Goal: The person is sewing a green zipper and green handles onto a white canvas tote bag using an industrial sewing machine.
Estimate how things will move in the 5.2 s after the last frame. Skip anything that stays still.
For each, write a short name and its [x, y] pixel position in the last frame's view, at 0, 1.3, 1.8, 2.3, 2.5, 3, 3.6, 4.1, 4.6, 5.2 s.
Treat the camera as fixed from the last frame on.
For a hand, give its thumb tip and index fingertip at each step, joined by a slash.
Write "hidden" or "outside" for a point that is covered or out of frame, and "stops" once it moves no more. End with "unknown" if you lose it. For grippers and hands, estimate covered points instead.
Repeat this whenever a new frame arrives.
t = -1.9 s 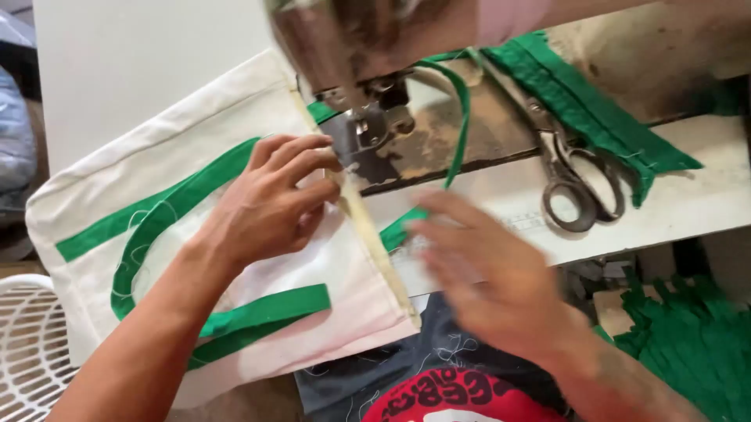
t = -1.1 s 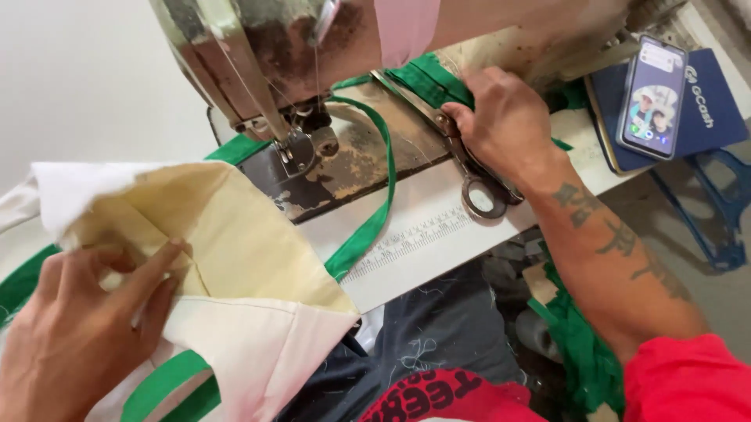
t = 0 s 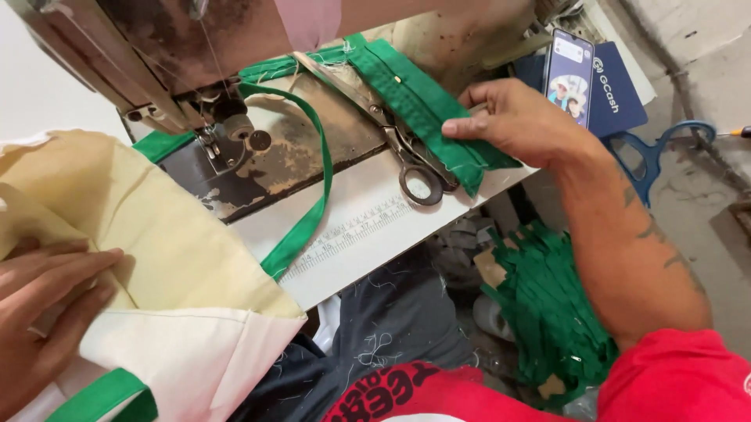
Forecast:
white canvas tote bag with green handles: [100, 305] [98, 306] [63, 289] [36, 318] [14, 339] [26, 361] [26, 361] [17, 355] [39, 350] [30, 375]
green zipper panel: [425, 108] [408, 109] [371, 171] [439, 166] [493, 210] [194, 292] [227, 244] [447, 79] [364, 101] [364, 101]
left hand: [106, 284]/[117, 257] [93, 278]/[104, 252] [204, 287]/[211, 252] [199, 334]/[211, 280] [189, 315]/[197, 294] [111, 229]/[58, 177] [92, 198]/[114, 239] [136, 280]/[71, 209] [46, 166]/[82, 109] [21, 186]/[5, 219]
right hand: [442, 128]/[457, 135] [453, 158]/[451, 125] [403, 235]/[404, 193] [451, 190]/[463, 187] [519, 255]/[515, 236] [215, 324]/[187, 292] [309, 298]/[291, 239] [489, 135]/[483, 106] [285, 273]/[296, 225] [221, 360]/[215, 360]

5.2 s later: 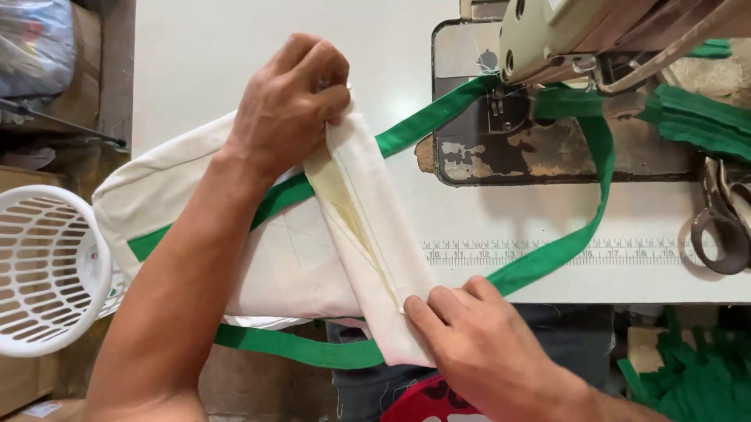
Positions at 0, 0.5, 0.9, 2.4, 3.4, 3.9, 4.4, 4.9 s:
white canvas tote bag with green handles: [276, 234] [279, 223] [282, 226] [271, 244] [259, 257] [315, 224] [370, 191] [308, 226]
left hand: [336, 87]/[321, 111] [349, 225]/[354, 209] [395, 276]/[408, 252] [320, 306]/[367, 300] [318, 180]/[337, 122] [440, 152]/[472, 87] [456, 174]/[481, 110] [371, 178]/[436, 130]
right hand: [427, 315]/[415, 309] [374, 234]/[361, 152] [379, 256]/[345, 164] [366, 251]/[359, 151] [423, 307]/[363, 246] unknown

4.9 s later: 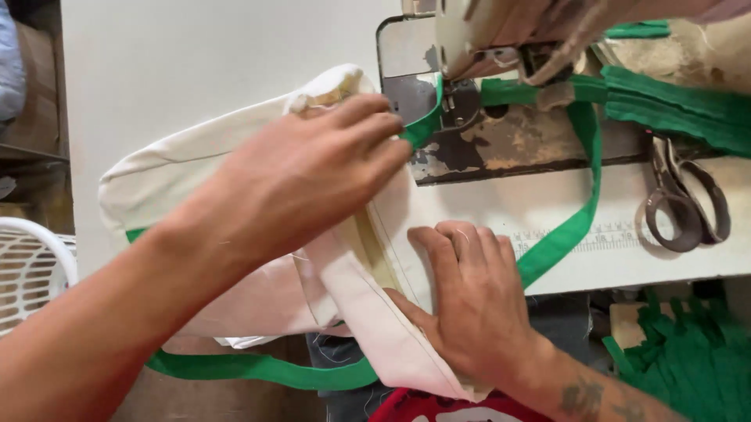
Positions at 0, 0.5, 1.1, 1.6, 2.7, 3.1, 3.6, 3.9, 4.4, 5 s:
white canvas tote bag with green handles: [276, 240] [234, 260] [269, 250] [256, 252] [254, 250] [247, 254] [230, 248] [242, 253] [299, 191] [324, 219]
left hand: [332, 187]/[392, 132] [319, 127]/[326, 122] [344, 99]/[359, 117] [343, 137]/[344, 130] [337, 148]/[347, 138] [327, 142]/[313, 154] [340, 195]/[292, 173] [343, 201]/[323, 143] [427, 124]/[428, 58] [449, 168]/[417, 37]
right hand: [389, 286]/[417, 236] [404, 262]/[418, 222] [456, 270]/[439, 243] [424, 263]/[422, 242] [394, 244]/[399, 240] [399, 264]/[377, 246] [398, 301]/[375, 264] [524, 105]/[519, 96] [640, 40]/[683, 29] [456, 198]/[452, 130]

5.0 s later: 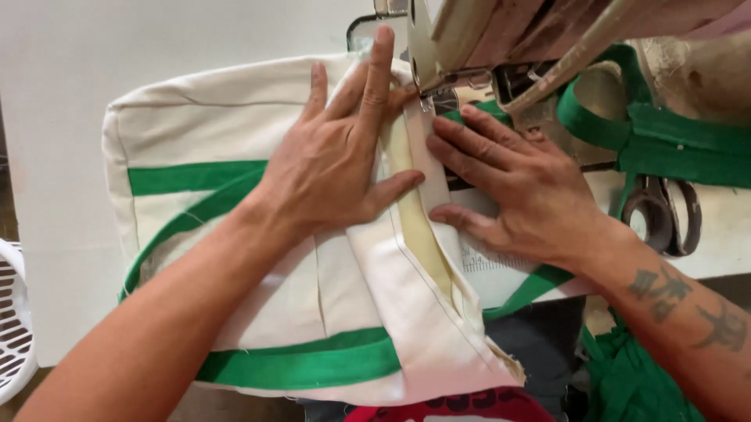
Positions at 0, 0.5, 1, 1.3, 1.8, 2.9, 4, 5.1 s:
white canvas tote bag with green handles: [293, 240] [295, 236] [284, 234] [288, 225] [318, 224] [285, 261] [285, 261] [291, 244]
green zipper panel: [692, 144] [692, 144] [692, 144] [692, 144] [678, 137] [514, 384] [509, 283] [424, 241]
left hand: [426, 179]/[387, 44] [424, 167]/[408, 92] [409, 179]/[438, 119] [411, 182]/[437, 120] [510, 235]/[533, 198] [416, 257]/[430, 285] [380, 171]/[377, 153] [401, 173]/[388, 169]
right hand: [434, 211]/[428, 141] [431, 219]/[421, 147] [430, 219]/[425, 147] [433, 220]/[438, 142] [666, 143]/[689, 123] [549, 389]/[553, 300] [474, 238]/[521, 246] [439, 212]/[398, 189]

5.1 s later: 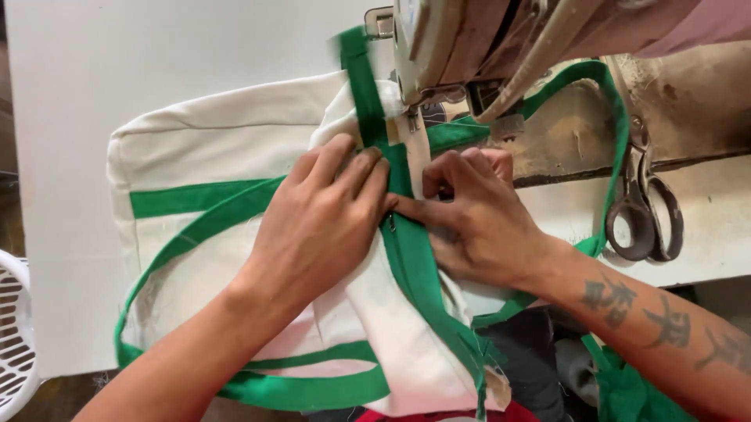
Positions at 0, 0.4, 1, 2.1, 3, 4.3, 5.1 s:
white canvas tote bag with green handles: [287, 252] [274, 243] [268, 230] [262, 230] [273, 224] stops
green zipper panel: [411, 246] [426, 237] [418, 228] [418, 237] [427, 236] stops
left hand: [386, 182]/[375, 179] [395, 178]/[394, 153] [396, 169]/[399, 128] [391, 186]/[407, 146] [402, 183]/[419, 140] [401, 191]/[417, 146] [401, 189]/[416, 146]
right hand: [426, 219]/[387, 198] [445, 195]/[458, 194] [432, 192]/[423, 149] [433, 213]/[410, 157] [435, 194]/[424, 144] [432, 184]/[426, 145] [436, 187]/[426, 143]

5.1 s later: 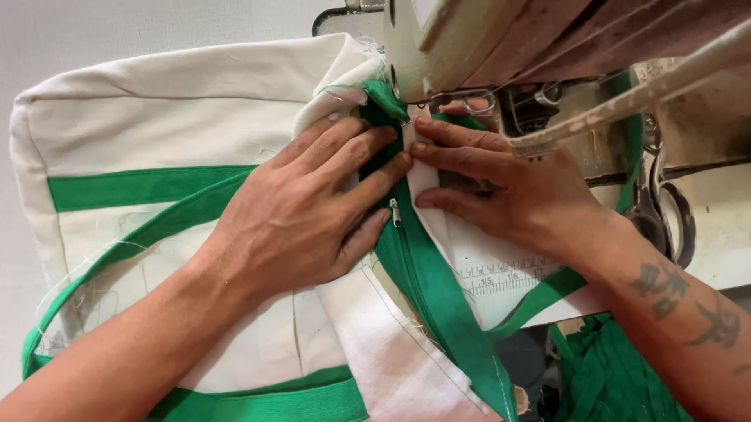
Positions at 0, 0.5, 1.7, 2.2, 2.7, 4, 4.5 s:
white canvas tote bag with green handles: [229, 234] [230, 238] [342, 177] [244, 258] [240, 264] [239, 213] [220, 302]
green zipper panel: [420, 260] [420, 260] [324, 198] [417, 260] [418, 264] [383, 214] [402, 286]
left hand: [390, 205]/[409, 154] [395, 206]/[413, 161] [315, 175]/[342, 141] [391, 210]/[418, 157] [389, 212]/[415, 160] [368, 211]/[397, 160] [345, 316]/[383, 298]
right hand: [427, 197]/[418, 146] [493, 117]/[437, 108] outside outside [721, 213]/outside outside [520, 289]/[517, 290]

